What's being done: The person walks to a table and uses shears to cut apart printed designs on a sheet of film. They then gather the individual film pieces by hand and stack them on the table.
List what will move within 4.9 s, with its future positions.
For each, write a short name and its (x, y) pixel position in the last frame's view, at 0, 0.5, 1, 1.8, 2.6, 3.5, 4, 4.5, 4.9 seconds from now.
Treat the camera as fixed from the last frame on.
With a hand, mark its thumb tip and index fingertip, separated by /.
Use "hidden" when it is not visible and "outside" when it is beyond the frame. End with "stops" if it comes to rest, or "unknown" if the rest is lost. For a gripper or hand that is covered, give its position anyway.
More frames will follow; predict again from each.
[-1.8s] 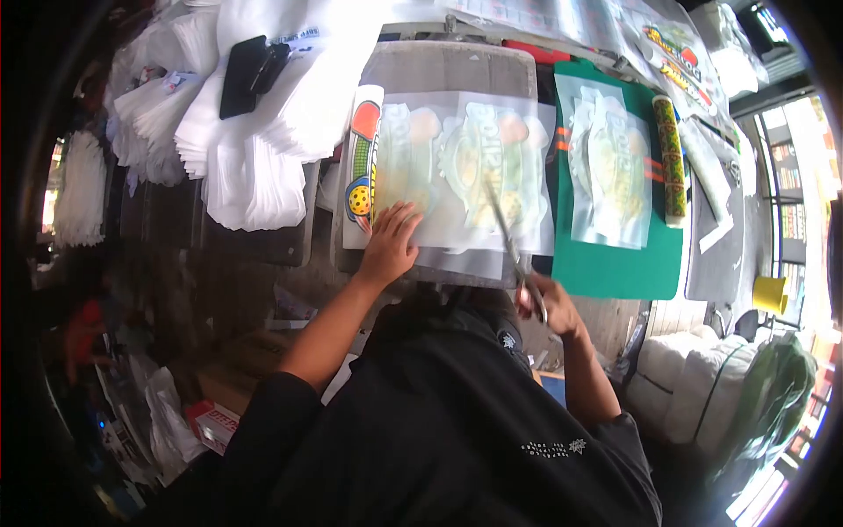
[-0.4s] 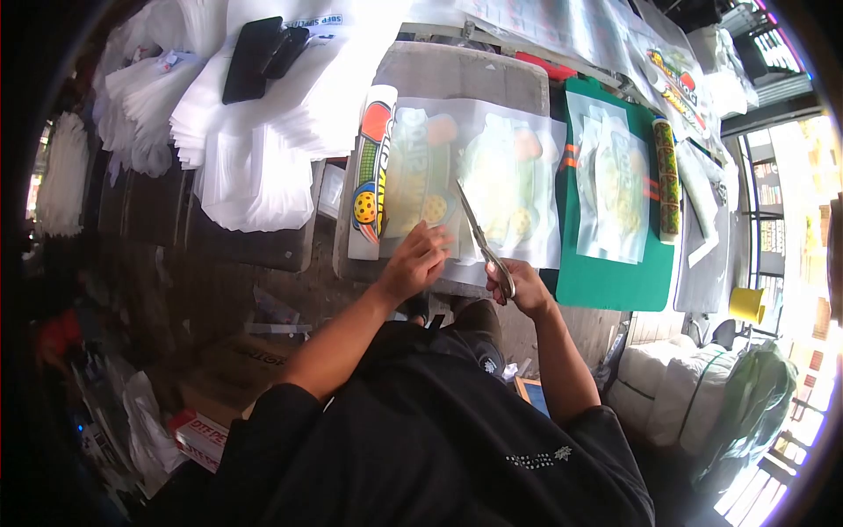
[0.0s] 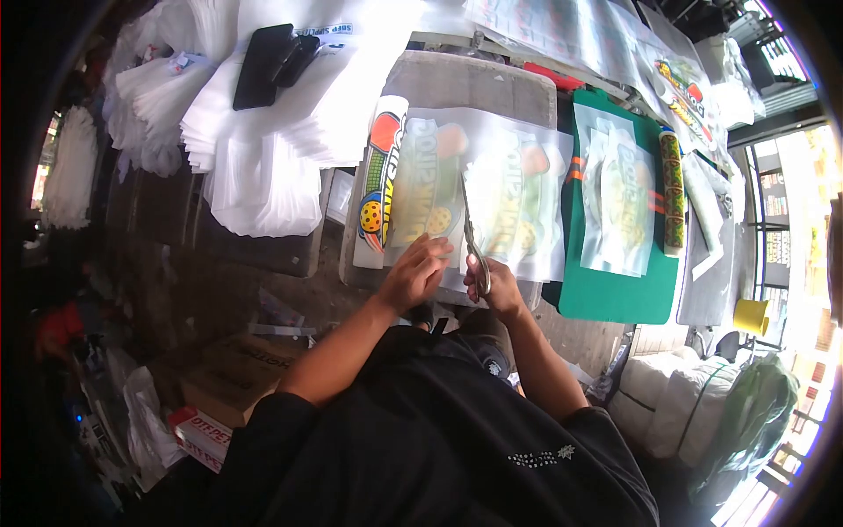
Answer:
metal shears: (473, 240) (455, 217) (455, 196) (473, 181) (490, 340) (442, 275) (478, 136) (644, 278) (663, 284)
left hand: (442, 262)/(440, 262) (422, 251)/(420, 249) (409, 247)/(407, 244) (430, 269)/(426, 261) (425, 261)/(422, 247) (422, 264)/(422, 262) (422, 276)/(422, 270) (535, 236)/(526, 195) (576, 226)/(554, 182)
right hand: (469, 255)/(467, 273) (450, 228)/(437, 247) (461, 201)/(437, 217) (458, 190)/(463, 200) (483, 344)/(493, 343) (433, 275)/(426, 296) (464, 136)/(463, 163) (628, 290)/(631, 297) (663, 312)/(665, 309)

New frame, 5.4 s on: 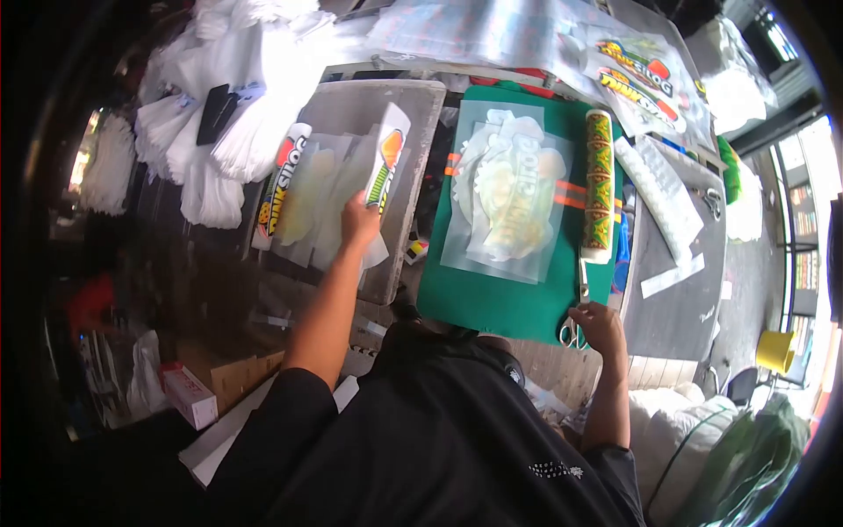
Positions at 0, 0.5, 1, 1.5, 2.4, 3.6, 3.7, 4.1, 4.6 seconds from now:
stack of cut logo film pieces: (373, 178) (480, 184) (503, 203) (517, 198) (508, 204) (471, 150) (470, 157) (437, 151) (384, 75)
left hand: (376, 204)/(370, 192) (512, 213)/(506, 172) (466, 237)/(446, 212) (483, 232)/(462, 203) (472, 194)/(463, 169) (402, 154)/(416, 133) (397, 153)/(407, 134) (376, 119)/(383, 107) (343, 86)/(337, 58)
right hand: (572, 312)/(580, 305) (535, 207)/(521, 200) (541, 228)/(556, 205) (545, 216)/(573, 201) (539, 228)/(546, 216) (484, 193)/(496, 163) (475, 186)/(489, 156) (438, 161)/(447, 143) (391, 98)/(378, 94)

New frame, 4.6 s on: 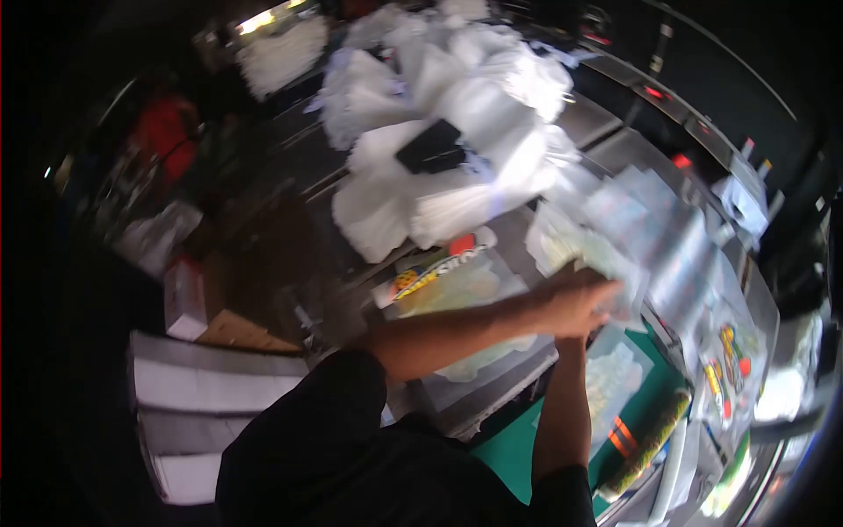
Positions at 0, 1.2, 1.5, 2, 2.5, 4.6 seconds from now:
pile of small printed film pieces: (609, 379) (609, 379) (609, 379) (609, 379) (609, 379) (651, 390)
left hand: (599, 309)/(614, 282) (487, 477)/(494, 463) (480, 510)/(484, 496) (447, 507)/(448, 493) (396, 472)/(398, 457) (470, 493)/(473, 479)
right hand: (586, 300)/(576, 282) (534, 476)/(554, 461) (532, 482)/(553, 465) (531, 480)/(553, 464) (533, 468)/(553, 462) (664, 427)/(663, 424)

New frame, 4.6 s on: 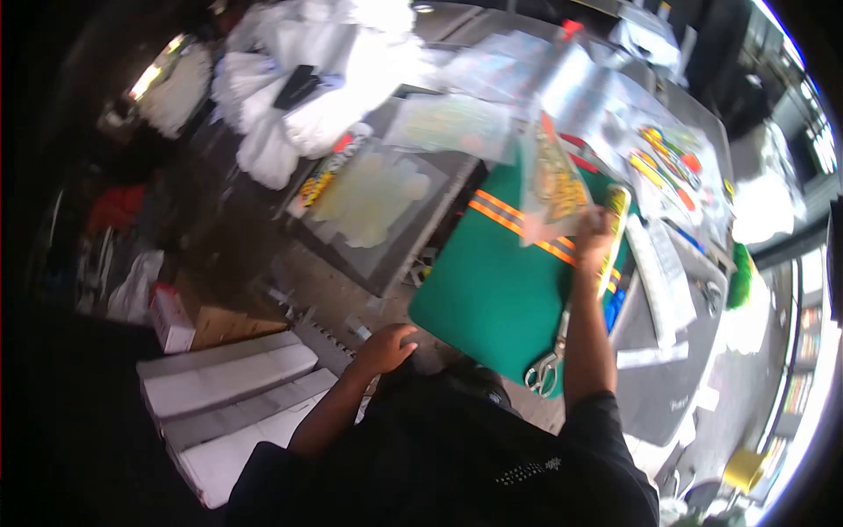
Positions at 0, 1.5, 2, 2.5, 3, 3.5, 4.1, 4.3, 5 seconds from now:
pile of small printed film pieces: (553, 178) (559, 152) stops
left hand: (413, 341)/(411, 326) (338, 369)/(344, 368) (282, 371)/(285, 373) (252, 393)/(254, 392) (256, 417)/(258, 421) (270, 404)/(271, 405) (284, 399)/(284, 395) stops
right hand: (591, 211)/(590, 209) (413, 370)/(404, 380) (380, 362)/(373, 376) (348, 343)/(347, 365) (311, 338)/(335, 350) (308, 376)/(316, 357) (327, 388)/(337, 362) stops

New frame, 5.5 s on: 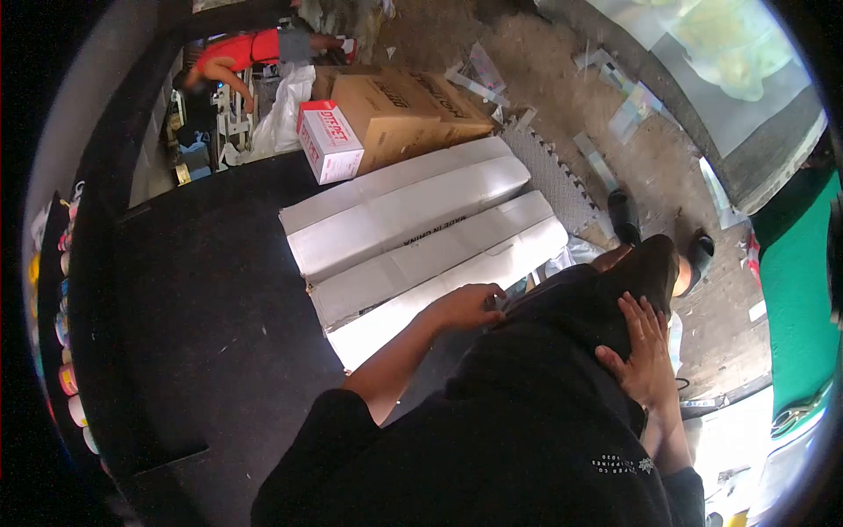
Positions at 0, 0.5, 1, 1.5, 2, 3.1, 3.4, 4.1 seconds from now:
single cut logo film sheet: (731, 55) (731, 55) (731, 55) (731, 55) (731, 55) (758, 45) (751, 56) (788, 92)
left hand: (503, 315)/(502, 294) (501, 316)/(500, 296) (505, 343)/(519, 332) (656, 363)/(657, 350) (750, 429)/(756, 413) unknown
right hand: (598, 349)/(626, 296) (595, 354)/(622, 303) (670, 290)/(663, 283) (757, 361)/(751, 348) (780, 375)/(775, 360) unknown

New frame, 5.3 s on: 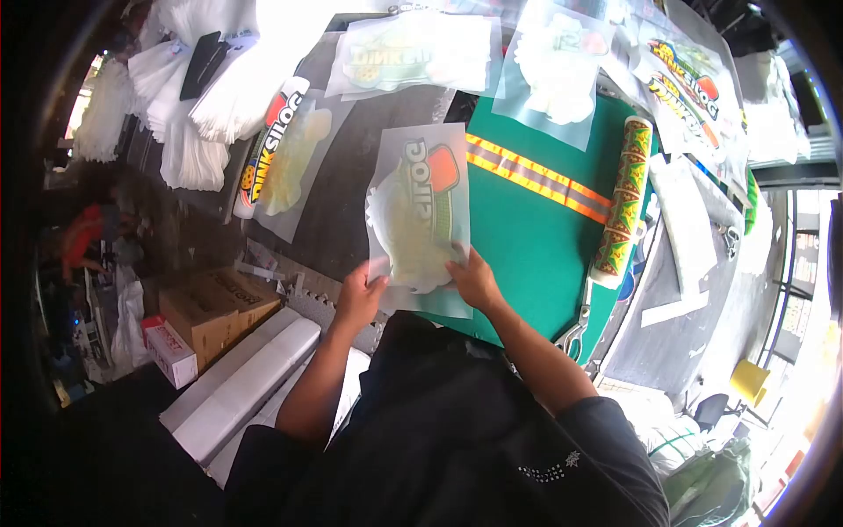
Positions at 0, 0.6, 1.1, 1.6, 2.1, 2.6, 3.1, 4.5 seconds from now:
roll of printed logo film: (270, 146) (270, 146) (278, 139) (364, 135) (379, 115) (434, 206) (477, 222) (300, 113)
single cut logo film sheet: (419, 217) (406, 117) (416, 50) stops
left hand: (383, 273)/(381, 256) (307, 166)/(315, 151) (261, 199)/(250, 180) (301, 283)/(313, 270) (315, 279)/(353, 238) (389, 246)/(405, 240) (486, 295)/(463, 238) (385, 249)/(378, 208)
right hand: (447, 259)/(452, 241) (424, 163)/(429, 142) (316, 167)/(339, 161) (352, 235)/(344, 225) (474, 281)/(485, 269) (561, 301)/(573, 282) (568, 323)/(581, 310) (568, 333)/(580, 331)

